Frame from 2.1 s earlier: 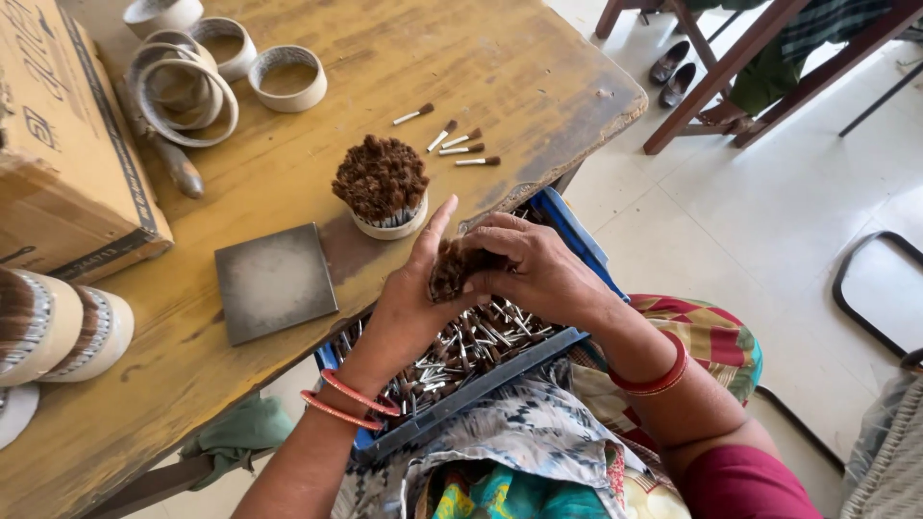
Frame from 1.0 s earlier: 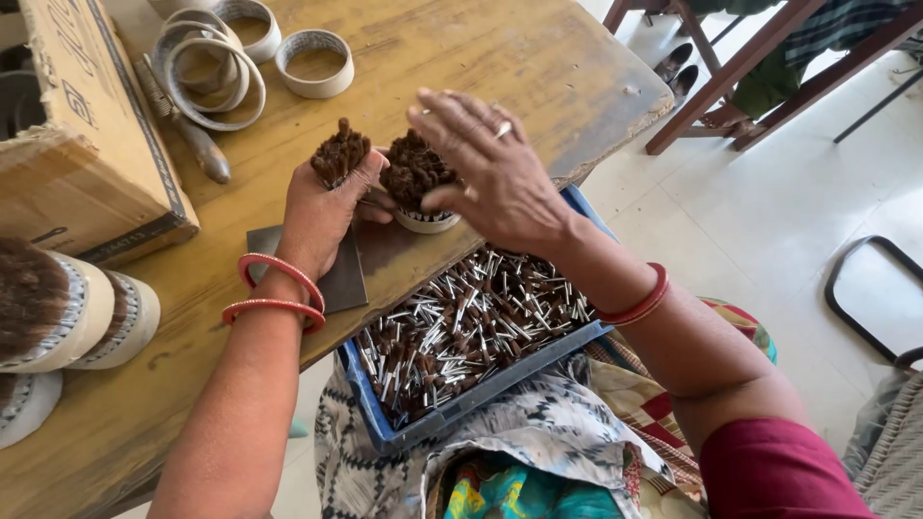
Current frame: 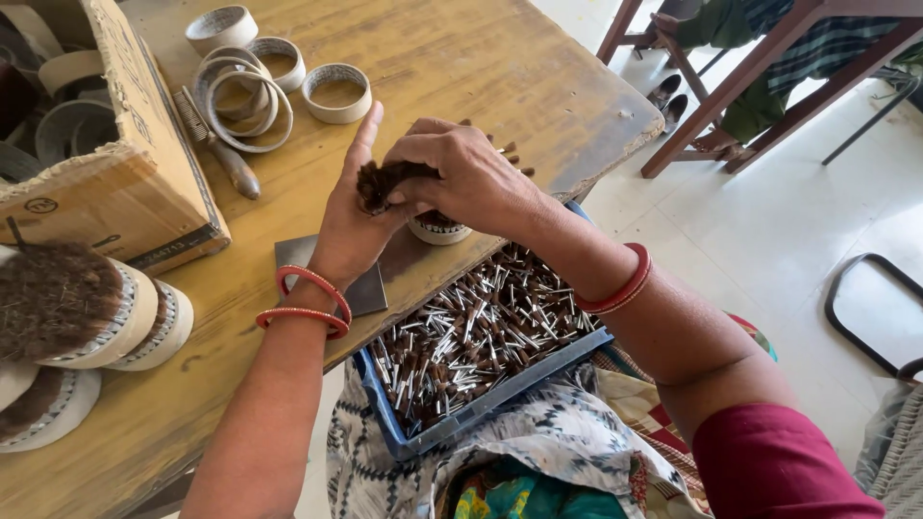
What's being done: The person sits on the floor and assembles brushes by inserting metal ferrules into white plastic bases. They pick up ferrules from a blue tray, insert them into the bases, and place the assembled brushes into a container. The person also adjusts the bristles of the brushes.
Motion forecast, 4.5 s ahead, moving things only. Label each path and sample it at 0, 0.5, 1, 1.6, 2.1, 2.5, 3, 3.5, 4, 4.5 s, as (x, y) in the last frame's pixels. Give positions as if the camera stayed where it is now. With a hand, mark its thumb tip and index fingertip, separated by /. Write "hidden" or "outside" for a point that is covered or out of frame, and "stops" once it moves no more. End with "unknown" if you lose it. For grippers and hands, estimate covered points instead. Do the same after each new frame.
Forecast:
white ring packed with brown brush heads: (437, 222) (437, 222) (437, 222) (435, 207) (434, 195) (431, 198) (437, 196) (438, 200) (415, 186) (424, 185)
thick bunch of brown brush heads: (384, 185) (371, 174) (375, 179) (392, 203) hidden hidden hidden hidden hidden hidden
few brush heads with metal ferrules: (508, 153) (508, 153) (508, 153) (508, 153) (508, 153) (508, 153) (508, 153) (508, 153) (508, 153) (486, 151)
left hand: (432, 203)/(373, 106) (394, 166)/(397, 181) (401, 171)/(400, 186) (421, 192)/(389, 142) (460, 255)/(417, 131) (458, 247)/(407, 126) (461, 249)/(418, 126) (458, 246)/(407, 127) (433, 234)/(383, 122) (445, 212)/(383, 124)
right hand: (393, 203)/(386, 168) (454, 220)/(452, 214) (455, 229)/(446, 210) (385, 229)/(375, 196) (453, 218)/(446, 223) (467, 218)/(445, 217) (457, 227)/(448, 229) (436, 217)/(436, 144) (488, 197)/(469, 137) (486, 147)/(462, 128)

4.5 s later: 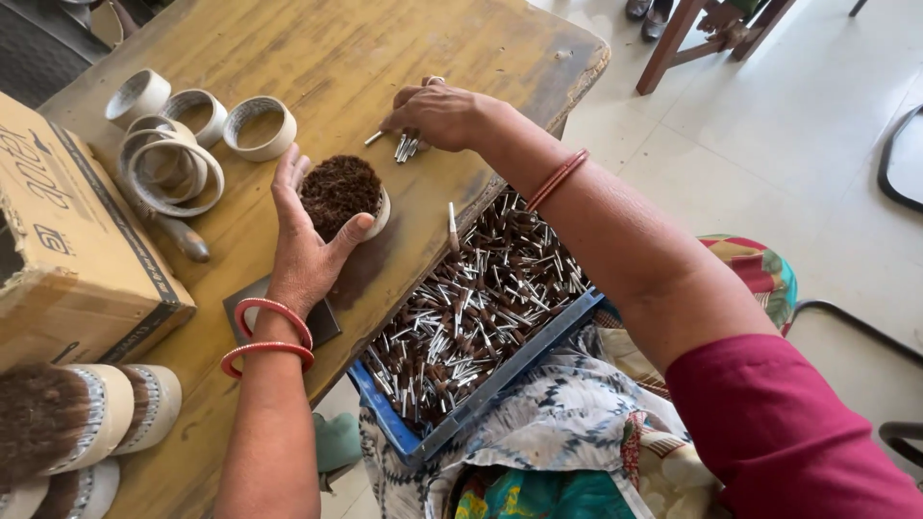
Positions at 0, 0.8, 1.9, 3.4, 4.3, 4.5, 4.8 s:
white ring packed with brown brush heads: (345, 199) (336, 200) (351, 213) (361, 209) stops
few brush heads with metal ferrules: (407, 143) (328, 195) hidden hidden hidden hidden hidden
small bunch of brush heads with metal ferrules: hidden hidden hidden hidden (445, 286) (447, 267) (451, 275)
left hand: (371, 221)/(286, 148) (334, 198)/(321, 190) (393, 254)/(309, 147) (427, 336)/(456, 294) (474, 281)/(478, 278) (458, 261)/(475, 273) (495, 293)/(488, 283)
right hand: (411, 136)/(382, 123) (352, 201)/(348, 182) (381, 227)/(369, 230) (532, 244)/(521, 232) (491, 258)/(482, 247) (488, 281)/(480, 267) (495, 280)/(483, 270)

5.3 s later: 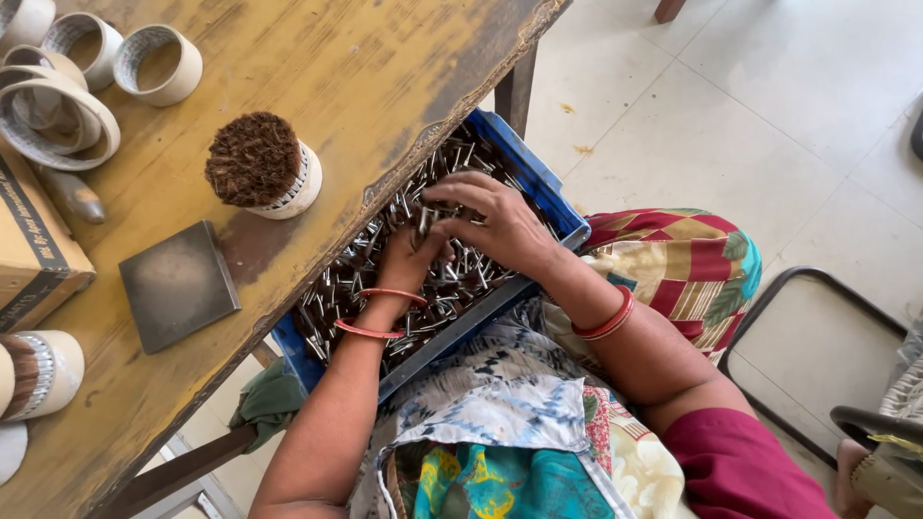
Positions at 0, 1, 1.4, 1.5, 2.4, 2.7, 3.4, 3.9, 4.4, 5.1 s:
left hand: (438, 227)/(445, 239) (444, 230)/(448, 231) (444, 242)/(446, 217) (447, 247)/(450, 221) (440, 244)/(445, 237) (434, 232)/(436, 219) (405, 215)/(413, 200) (443, 234)/(446, 211) (409, 210)/(418, 207) (445, 236)/(452, 225)
right hand: (435, 237)/(423, 201) (451, 223)/(439, 211) (427, 285)/(394, 215) (424, 286)/(394, 213) (431, 277)/(408, 247) (444, 255)/(428, 230) (434, 279)/(416, 273) (437, 214)/(435, 207) (451, 211)/(451, 198) (434, 257)/(413, 230)

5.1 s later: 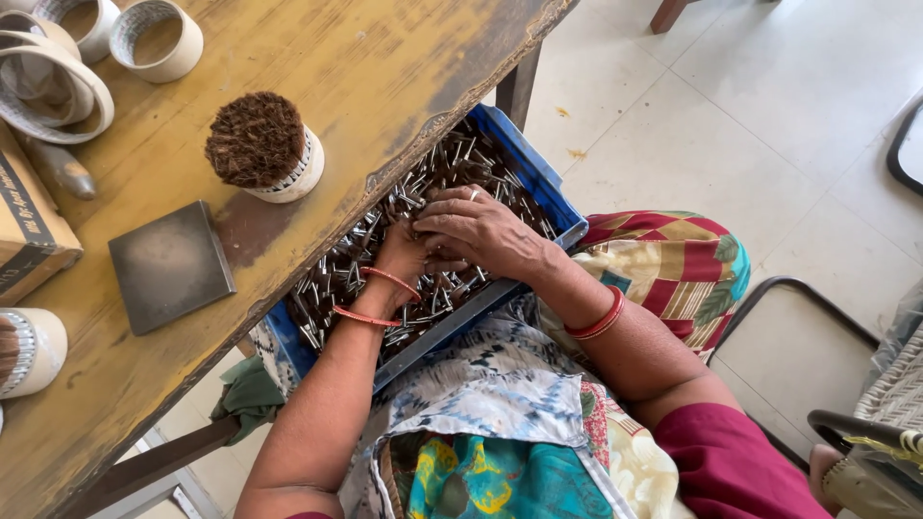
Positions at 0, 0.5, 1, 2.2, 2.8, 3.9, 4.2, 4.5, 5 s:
white ring packed with brown brush heads: (264, 147) (264, 147) (264, 147) (264, 147) (264, 147) (264, 147) (264, 147) (264, 147) (234, 121)
small bunch of brush heads with metal ferrules: (410, 219) (410, 219) (412, 216) (415, 220) (417, 226) (426, 220) (407, 95) (412, 62) (398, 74)
left hand: (446, 228)/(453, 218) (444, 222)/(451, 213) (435, 225)/(444, 213) (439, 232)/(444, 214) (451, 233)/(451, 203) (448, 227)/(445, 191) (400, 108)/(397, 92) (445, 81)/(384, 28) (327, 190)/(207, 44)
right hand: (436, 247)/(416, 219) (443, 227)/(433, 212) (431, 246)/(422, 229) (428, 254)/(418, 229) (430, 271)/(402, 201) (457, 212)/(455, 198) (455, 205)/(456, 194) (456, 206)/(455, 199) (419, 230)/(415, 220)

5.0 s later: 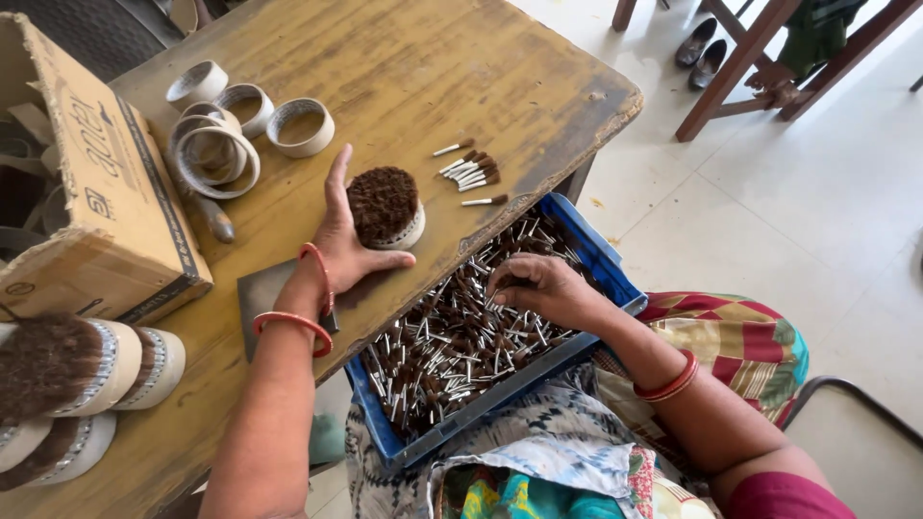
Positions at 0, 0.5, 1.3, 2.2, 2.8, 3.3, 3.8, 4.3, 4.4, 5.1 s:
white ring packed with brown brush heads: (385, 209) (356, 208) (422, 207) (422, 227) (419, 229) (413, 220) (396, 206) (389, 213) (392, 198) (397, 203)
left hand: (413, 259)/(339, 144) (405, 250)/(338, 134) (427, 242)/(363, 132) (422, 208)/(361, 135) (436, 237)/(380, 136) (428, 240)/(354, 141) (423, 239)/(343, 132) (422, 240)/(347, 131) (420, 235)/(343, 129) (395, 188)/(352, 124)
right hand: (493, 298)/(489, 288) (403, 225)/(380, 225) (418, 241)/(411, 233) (383, 263)/(367, 176) (393, 270)/(377, 180) (451, 182)/(423, 159) (426, 205)/(425, 196) (403, 247)/(379, 169) (447, 215)/(421, 150) (472, 163)/(478, 158)

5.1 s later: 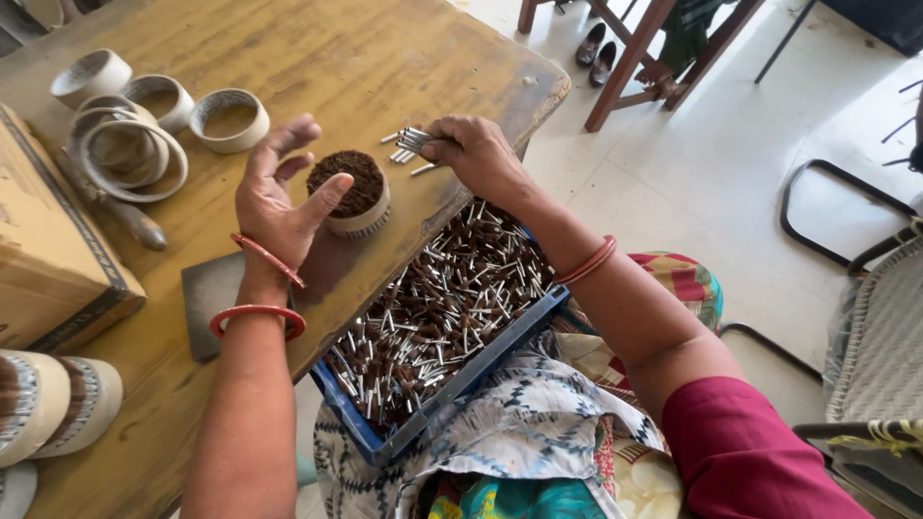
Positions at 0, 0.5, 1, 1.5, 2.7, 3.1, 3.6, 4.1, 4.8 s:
white ring packed with brown brush heads: (350, 193) (350, 193) (350, 193) (365, 191) (366, 194) (371, 189) (347, 193) (354, 196) (347, 213)
small bunch of brush heads with metal ferrules: (415, 143) (341, 152) (423, 142) stops
left hand: (351, 175)/(296, 112) (337, 161)/(327, 152) (295, 155)/(267, 99) (391, 225)/(354, 146) (396, 225)/(359, 148) (400, 228)/(346, 136) (391, 216)/(292, 118) (383, 226)/(280, 137) (342, 244)/(310, 178)
right hand: (423, 150)/(427, 146) (349, 169)/(339, 143) (419, 186)/(417, 184) (390, 199)/(377, 202) (387, 182)/(370, 187) (389, 155)/(392, 152) (354, 245)/(329, 139) (363, 180)/(363, 72) (366, 235)/(332, 155)

